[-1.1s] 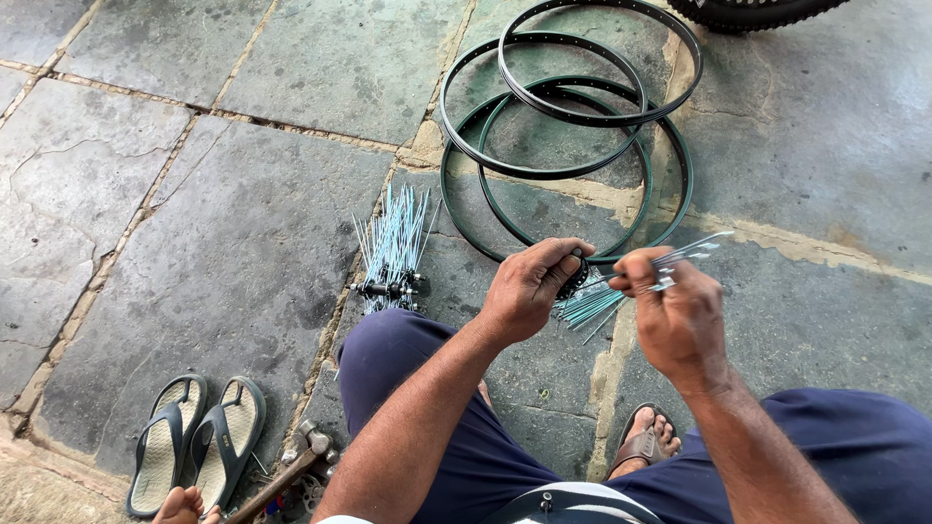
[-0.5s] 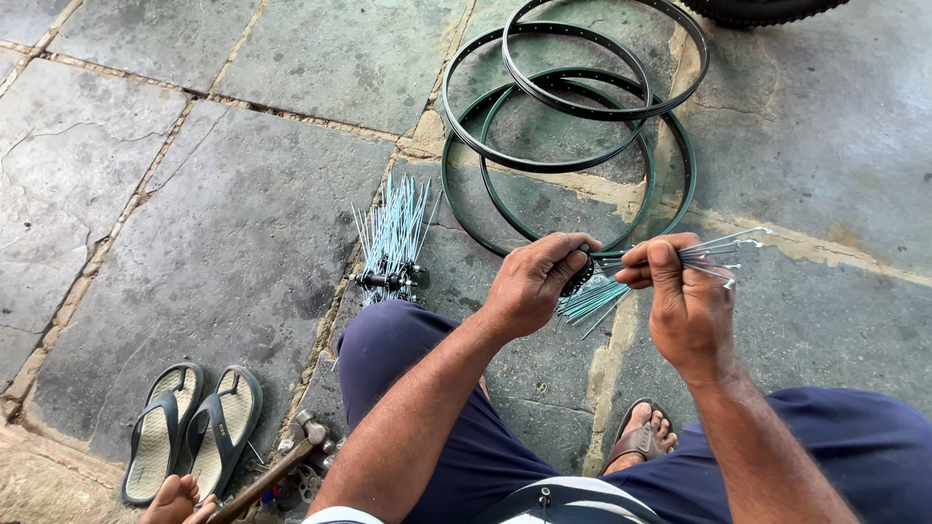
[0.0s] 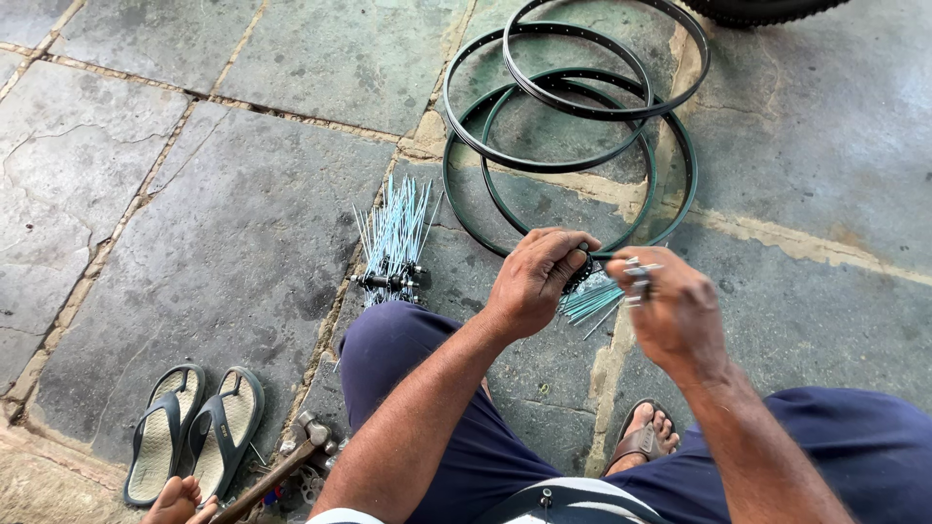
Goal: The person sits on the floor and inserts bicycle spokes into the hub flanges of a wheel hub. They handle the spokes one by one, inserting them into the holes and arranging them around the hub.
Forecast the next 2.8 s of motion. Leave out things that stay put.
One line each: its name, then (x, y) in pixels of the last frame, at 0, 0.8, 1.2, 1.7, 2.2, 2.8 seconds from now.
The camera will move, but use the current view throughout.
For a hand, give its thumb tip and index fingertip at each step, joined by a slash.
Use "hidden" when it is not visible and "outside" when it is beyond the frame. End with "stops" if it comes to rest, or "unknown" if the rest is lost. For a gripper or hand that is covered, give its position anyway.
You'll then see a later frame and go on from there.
bunch of metal spokes: (632, 275) (695, 252) (659, 274) (712, 248) (689, 246) (671, 262)
right hand: (619, 268)/(620, 262) (664, 241)/(639, 254) (631, 264)/(627, 250) (691, 232)/(655, 243) (665, 231)/(637, 247) (646, 251)/(627, 257)

